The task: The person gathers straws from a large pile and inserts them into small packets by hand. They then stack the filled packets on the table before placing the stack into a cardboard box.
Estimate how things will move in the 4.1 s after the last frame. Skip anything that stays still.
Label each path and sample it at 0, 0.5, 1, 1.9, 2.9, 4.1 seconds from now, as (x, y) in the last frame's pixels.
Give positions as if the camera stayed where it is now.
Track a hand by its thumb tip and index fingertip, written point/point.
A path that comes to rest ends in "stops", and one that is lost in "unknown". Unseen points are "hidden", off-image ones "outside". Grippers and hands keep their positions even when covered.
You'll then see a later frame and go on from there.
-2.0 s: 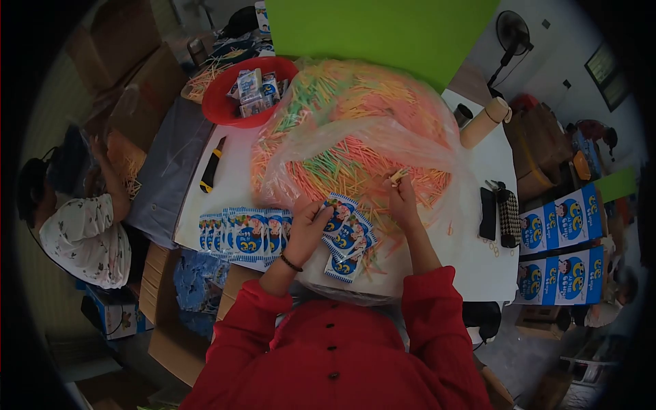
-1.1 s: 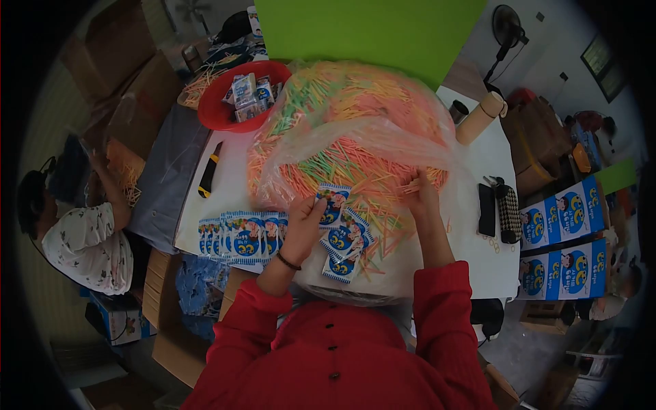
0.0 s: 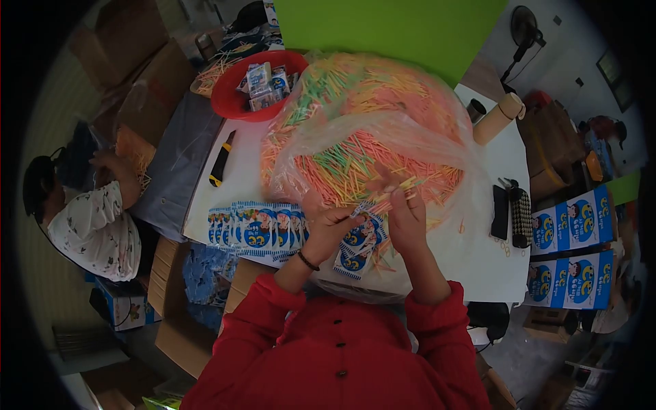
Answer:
small blue printed packet: (358, 213) (357, 215) (359, 209) (296, 222) (294, 230) (294, 230)
small blue printed packet: hidden hidden hidden (355, 235) (357, 223) (356, 215)
left hand: (361, 221)/(366, 215) (360, 223)/(365, 216) (356, 215)/(364, 203) (306, 222)/(294, 201) (354, 216)/(347, 217) (351, 211)/(351, 203)
right hand: (398, 189)/(388, 186) (388, 193)/(377, 191) (360, 226)/(353, 191) (417, 184)/(428, 177) (417, 179)/(416, 170) (406, 176)/(405, 172)

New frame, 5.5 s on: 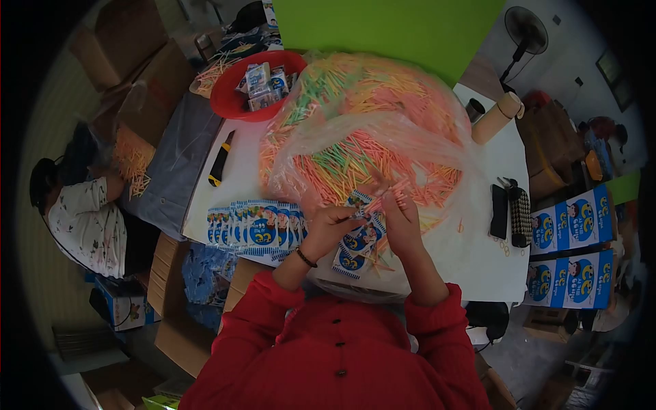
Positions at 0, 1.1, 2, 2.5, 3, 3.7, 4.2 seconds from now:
small blue printed packet: (357, 213) (359, 218) (357, 227) (358, 230) (363, 229) (366, 213) (350, 212)
small bunch of pink straws: (387, 196) (396, 207) (385, 213) (402, 194) (392, 219) hidden hidden
left hand: (360, 223)/(362, 216) (362, 223)/(362, 220) (353, 235)/(359, 226) (351, 229)/(359, 228) (356, 238)/(360, 230) (363, 217)/(373, 207) (351, 215)/(352, 202)
right hand: (387, 193)/(379, 190) (403, 199)/(393, 198) (395, 202)/(387, 201) (401, 190)/(400, 188) (400, 206)/(393, 208) (384, 205)/(373, 190) (397, 214)/(405, 210)

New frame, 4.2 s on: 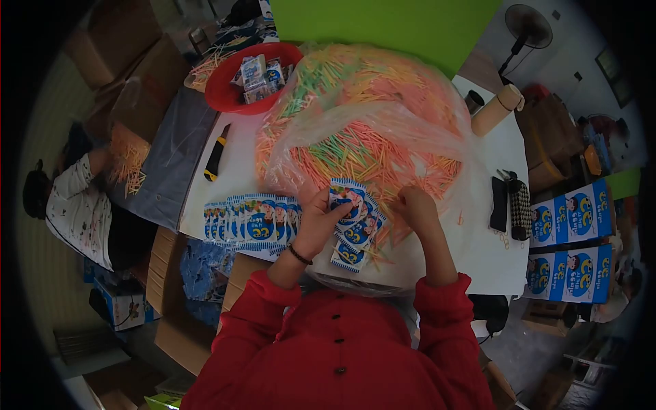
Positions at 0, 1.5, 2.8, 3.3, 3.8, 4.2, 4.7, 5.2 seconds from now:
small blue printed packet: (347, 201) (345, 217) hidden hidden hidden hidden hidden hidden
stack of blue printed packets: hidden hidden (267, 230) (259, 248) (253, 215) (257, 246) (268, 244) (274, 255)
left hand: (349, 205)/(349, 191) (351, 234)/(355, 215) (274, 251)/(244, 226) (263, 264)/(223, 237) (257, 231)/(232, 202) (266, 263)/(242, 233) (276, 266)/(254, 233) (274, 277)/(260, 237)
right hand: (396, 204)/(403, 201) (351, 215)/(352, 212) (282, 253)/(289, 221) (278, 256)/(279, 234) (265, 224)/(268, 197) (270, 255)/(260, 224) (275, 260)/(275, 225) (291, 263)/(285, 230)

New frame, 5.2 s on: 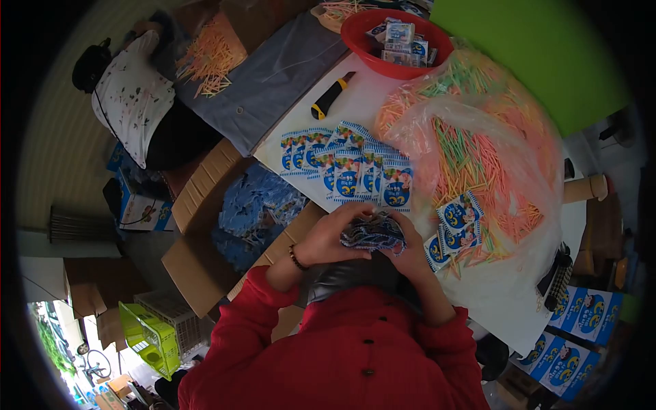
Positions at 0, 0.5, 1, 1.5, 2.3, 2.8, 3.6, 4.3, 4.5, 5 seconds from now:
stack of blue printed packets: (372, 233) (331, 247) (260, 225) hidden hidden hidden hidden hidden hidden hidden
stack of blue printed packets: (367, 176) (367, 176) (367, 176) (367, 176) (372, 174) (368, 213) (370, 207) (356, 241) (286, 241) (269, 229)
left hand: (368, 257)/(374, 209) (338, 257)/(335, 235) (263, 222)/(250, 217) (270, 234)/(249, 215) (385, 188)/(366, 158) (363, 227)/(365, 203) (375, 230)/(371, 177) (349, 255)/(350, 220) (284, 249)/(278, 228) (267, 233)/(258, 223)
right hand: (378, 245)/(391, 211) (376, 244)/(396, 205) (385, 242)/(394, 206) (393, 231)/(394, 212) (390, 204)/(403, 181) (373, 227)/(413, 176) (370, 227)/(383, 192) (351, 239)/(354, 215) (329, 243)/(338, 201) (349, 239)/(353, 202)

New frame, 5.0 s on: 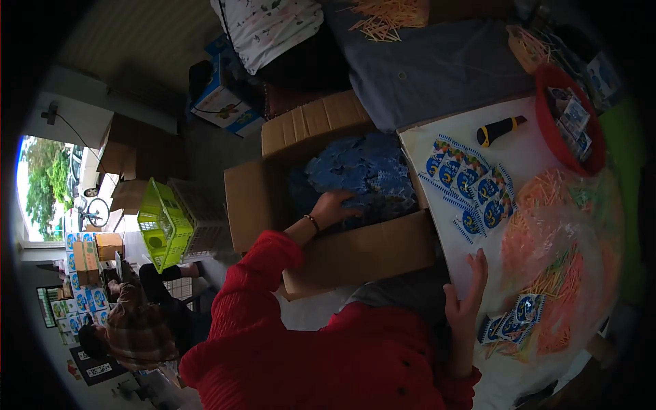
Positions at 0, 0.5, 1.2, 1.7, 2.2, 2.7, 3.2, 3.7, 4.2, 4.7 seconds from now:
stack of blue printed packets: (467, 186) (467, 186) (467, 186) (484, 191) (487, 217) (490, 213) (483, 222) (296, 174) (309, 161) (312, 157)
left hand: (358, 212)/(354, 196) (365, 217)/(362, 196) (372, 212)/(369, 186) (486, 190)/(462, 161) (484, 243)/(490, 206) (475, 239)/(497, 187) (474, 247)/(501, 197) (309, 178)/(296, 167) (319, 161)/(308, 156) (321, 158)/(303, 155)
right hand: (448, 284)/(476, 257) (447, 279)/(466, 253) (474, 277)/(485, 259) (503, 207)/(510, 211) (482, 236)/(496, 222) (475, 238)/(501, 210) (462, 233)/(493, 204) (418, 259)/(460, 216) (427, 253)/(440, 221) (445, 250)/(448, 231)

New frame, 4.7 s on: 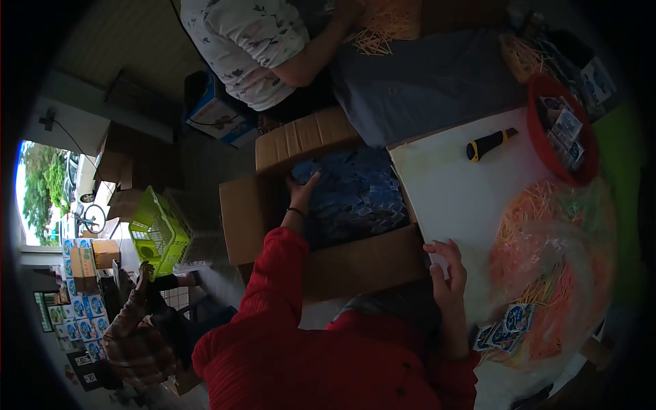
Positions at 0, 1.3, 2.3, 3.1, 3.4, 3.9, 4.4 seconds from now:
small blue printed packet: hidden (523, 321) (586, 287) (545, 310) (542, 314) (539, 313) (540, 300)
left hand: (314, 172)/(296, 169) (524, 314)/(527, 306) (589, 280)/(588, 276) (548, 308)/(550, 305) (546, 309)/(548, 307) (542, 309)/(545, 307) (541, 296)/(545, 294)
right hand: (432, 266)/(435, 247) (524, 376)/(526, 371) (582, 302)/(591, 297) (564, 315)/(572, 310) (567, 314)/(572, 311) (556, 318)/(558, 319) (555, 342)/(565, 331)

